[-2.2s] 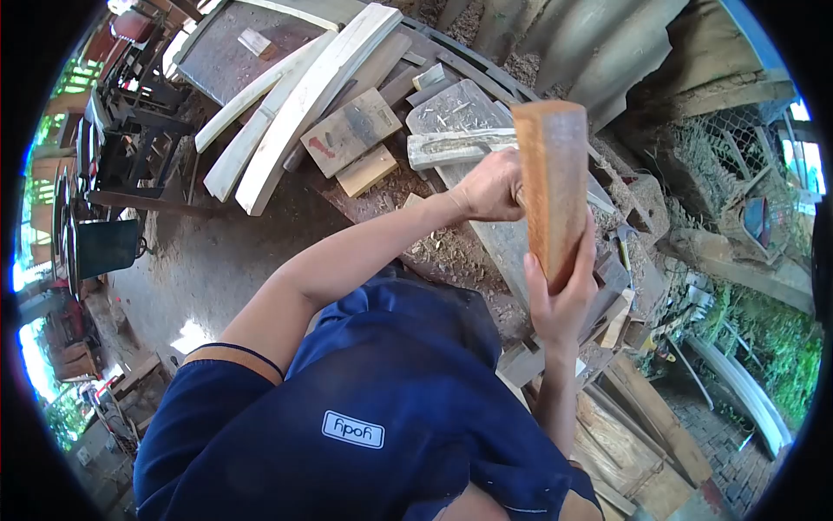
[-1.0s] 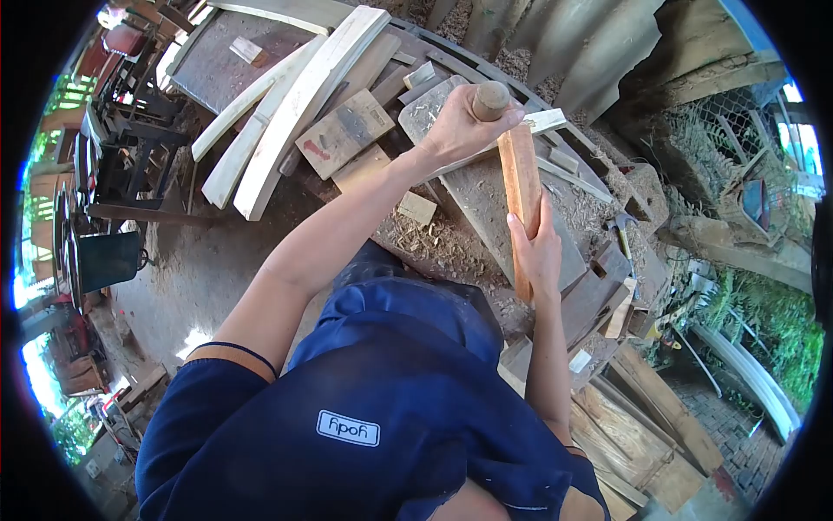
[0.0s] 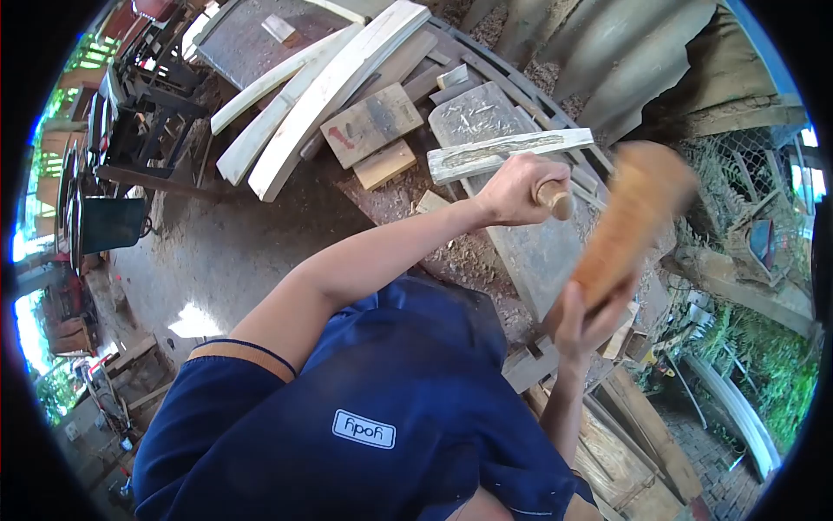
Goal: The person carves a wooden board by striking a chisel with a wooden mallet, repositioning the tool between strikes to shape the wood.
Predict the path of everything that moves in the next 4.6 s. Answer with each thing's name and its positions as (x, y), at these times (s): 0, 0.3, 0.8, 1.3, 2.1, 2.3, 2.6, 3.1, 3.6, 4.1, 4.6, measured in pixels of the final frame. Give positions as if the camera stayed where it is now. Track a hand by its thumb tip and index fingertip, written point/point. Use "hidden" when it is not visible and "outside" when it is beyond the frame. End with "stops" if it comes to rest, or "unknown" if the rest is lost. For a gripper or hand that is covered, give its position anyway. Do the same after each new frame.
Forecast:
wooden block mallet: (622, 234) (599, 219) (543, 211) (544, 209) (574, 210) (590, 213) (542, 210) (540, 211) (541, 211) (583, 191) (564, 197)
wooden-handled chisel: (549, 194) (544, 178) (467, 93) (493, 111) (531, 198) (521, 148) (463, 87) (482, 97) (494, 113) (544, 176) (490, 109)
left hand: (553, 205)/(556, 189) (555, 196)/(557, 182) (507, 91)/(496, 103) (532, 128)/(514, 132) (540, 213)/(558, 193) (548, 175)/(540, 160) (506, 78)/(490, 86) (526, 103)/(505, 112) (536, 117)/(516, 122) (563, 187)/(560, 170) (531, 112)/(514, 113)
right hand: (573, 283)/(629, 254) (557, 261)/(615, 227) (533, 225)/(569, 201) (535, 226)/(570, 201) (543, 268)/(600, 229) (566, 246)/(615, 218) (534, 224)/(569, 200) (531, 224)/(566, 200) (532, 224)/(568, 202) (560, 251)/(611, 210) (551, 221)/(596, 196)

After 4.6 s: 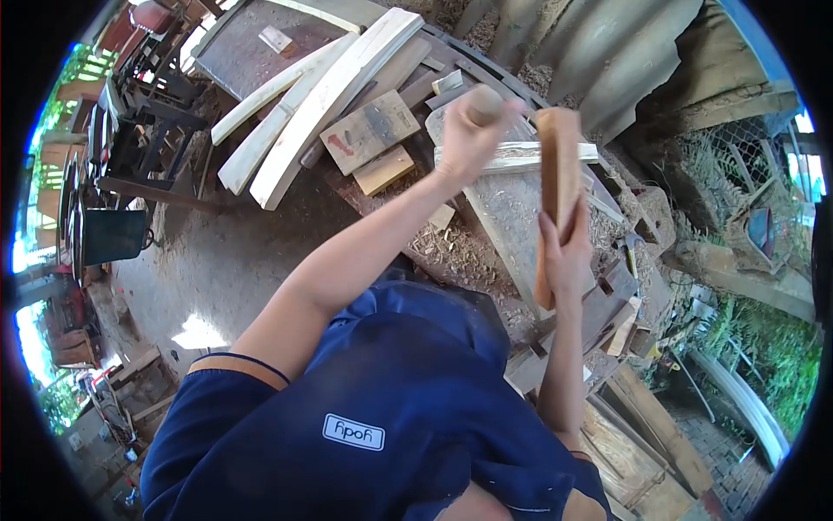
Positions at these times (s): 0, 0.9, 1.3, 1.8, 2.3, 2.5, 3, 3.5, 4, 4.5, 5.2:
wooden block mallet: (560, 193) (539, 207) (617, 239) (602, 225) (533, 210) (534, 209) (532, 210) (658, 263) (558, 218) (538, 208) (635, 179)
wooden-handled chisel: (483, 109) (499, 133) (538, 199) (518, 185) (424, 110) (431, 103) (467, 121) (527, 203) (517, 196) (422, 99) (501, 152)
left hand: (523, 110)/(506, 112) (535, 126)/(521, 133) (560, 193)/(544, 187) (544, 183)/(528, 178) (448, 86)/(446, 104) (462, 84)/(455, 99) (505, 114)/(489, 128) (545, 201)/(532, 194) (544, 193)/(536, 183) (463, 86)/(454, 105) (534, 159)/(525, 154)
right hand: (547, 216)/(591, 190) (528, 220)/(563, 196) (561, 277)/(620, 238) (550, 264)/(607, 234) (524, 226)/(559, 199) (526, 228)/(560, 199) (523, 226)/(558, 200) (590, 276)/(624, 246) (535, 274)/(588, 230) (529, 224)/(564, 199) (584, 232)/(649, 200)

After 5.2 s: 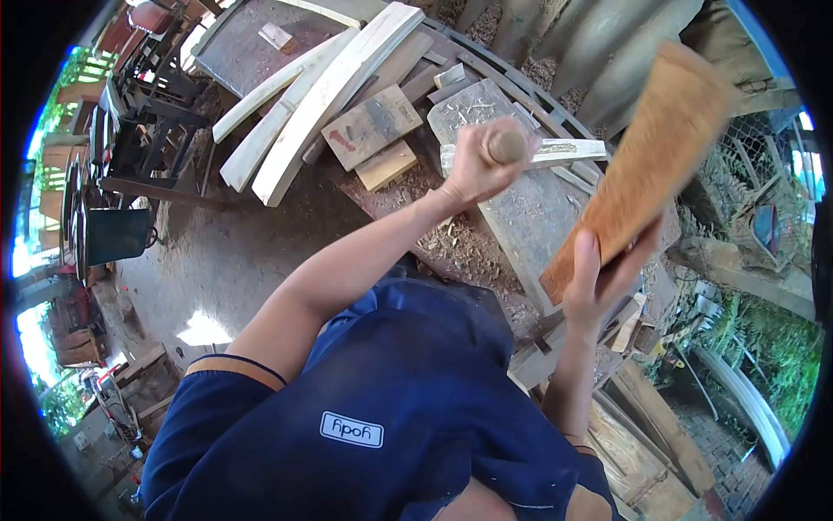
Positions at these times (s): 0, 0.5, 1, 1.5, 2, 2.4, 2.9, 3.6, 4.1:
wooden block mallet: (640, 176) (557, 181) (551, 204) (551, 204) (550, 203) (553, 203) (567, 123) (538, 200) (540, 199)
wooden-handled chisel: (504, 147) (506, 155) (473, 97) (478, 92) (477, 90) (496, 103) (519, 133) (427, 103) (483, 92)
left hand: (537, 154)/(528, 149) (536, 159)/(524, 155) (515, 93)/(500, 108) (522, 88)/(506, 104) (520, 87)/(504, 102) (534, 104)/(520, 116) (555, 136)/(542, 132) (444, 72)/(438, 89) (521, 84)/(510, 99)
right hand: (588, 230)/(655, 197) (542, 235)/(594, 185) (539, 219)/(575, 195) (542, 218)/(578, 195) (542, 219)/(578, 197) (547, 216)/(580, 195) (556, 200)/(599, 140) (527, 214)/(564, 189) (529, 217)/(565, 195)

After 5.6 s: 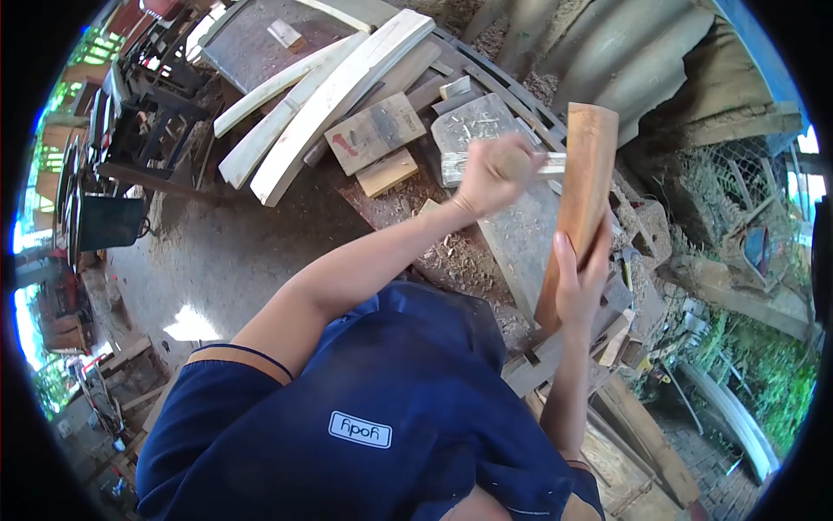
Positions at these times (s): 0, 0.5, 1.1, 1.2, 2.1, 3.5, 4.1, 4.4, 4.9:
wooden block mallet: (582, 202) (542, 212) (541, 215) (541, 218) (572, 204) (536, 214) (535, 217) (535, 218) (581, 194)
wooden-handled chisel: (510, 163) (438, 108) (520, 132) (536, 146) (535, 173) (503, 112) (508, 110) (509, 112) (543, 183)
left hand: (544, 161)/(529, 165) (467, 87)/(458, 101) (551, 125)/(536, 134) (563, 144)/(548, 147) (567, 179)/(556, 170) (533, 105)/(521, 115) (540, 108)/(527, 118) (539, 110)/(527, 118) (574, 185)/(558, 180)
right hand: (561, 235)/(609, 203) (533, 228)/(568, 202) (531, 227)/(567, 203) (530, 227)/(566, 202) (552, 253)/(599, 210) (525, 228)/(562, 207) (524, 232)/(561, 210) (525, 231)/(561, 210) (561, 251)/(613, 202)

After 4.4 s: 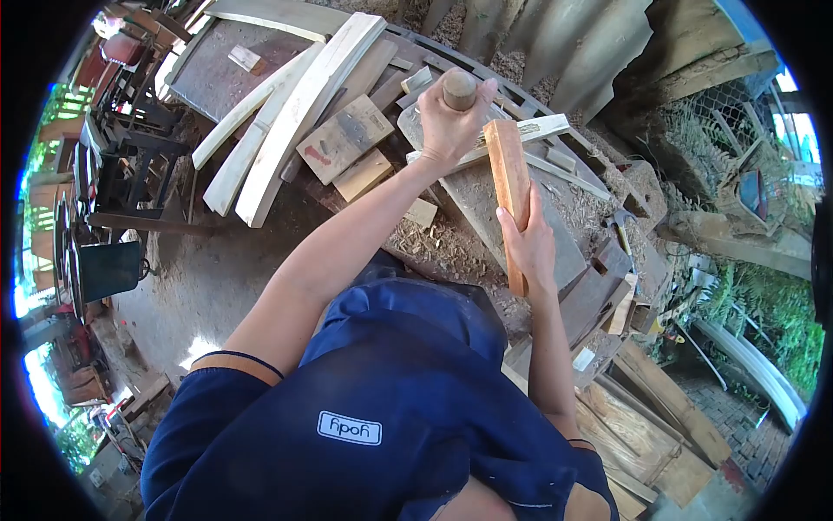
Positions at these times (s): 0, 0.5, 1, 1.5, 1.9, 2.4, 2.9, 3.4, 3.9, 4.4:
wooden block mallet: (512, 195) (544, 161) (536, 174) (513, 188) (513, 188) (544, 148) (538, 161) (503, 185) (503, 184) (535, 171)
wooden-handled chisel: (459, 92) (506, 157) (455, 111) (387, 96) (438, 94) (508, 148) (460, 115) (395, 86) (430, 91) (483, 123)
left hand: (490, 84)/(479, 95) (538, 153)/(521, 152) (490, 109)/(486, 113) (407, 64)/(399, 85) (473, 78)/(462, 93) (530, 153)/(525, 135) (498, 110)/(486, 113) (431, 63)/(421, 78) (467, 77)/(456, 92) (509, 110)/(496, 121)
right hand: (503, 210)/(538, 182) (532, 223)/(580, 163) (526, 191)/(564, 161) (504, 205)/(538, 173) (503, 204)/(538, 174) (552, 203)/(612, 155) (526, 195)/(571, 150) (495, 203)/(528, 176) (494, 202)/(528, 174) (525, 184)/(557, 162)

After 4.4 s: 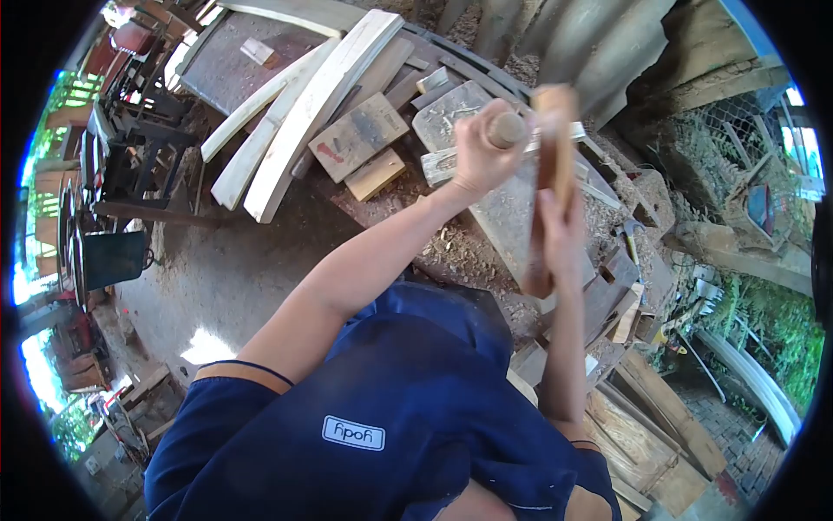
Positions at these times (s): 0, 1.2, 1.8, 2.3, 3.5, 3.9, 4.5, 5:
wooden block mallet: (552, 180) (527, 191) (526, 190) (538, 148) (523, 189) (522, 188) (588, 121) (555, 156)
wooden-handled chisel: (504, 130) (397, 109) (457, 104) (506, 165) (457, 88) (485, 99) (511, 128) (489, 135)
left hand: (531, 118)/(517, 128) (410, 75)/(405, 91) (490, 92)/(478, 103) (543, 170)/(528, 162) (495, 81)/(484, 95) (520, 97)/(506, 107) (543, 134)/(529, 128) (516, 135)/(508, 132)
right hand: (542, 193)/(573, 172) (517, 207)/(552, 178) (515, 206)/(551, 179) (543, 216)/(600, 150) (514, 205)/(550, 178) (514, 203)/(548, 176) (561, 192)/(629, 133) (544, 200)/(596, 148)

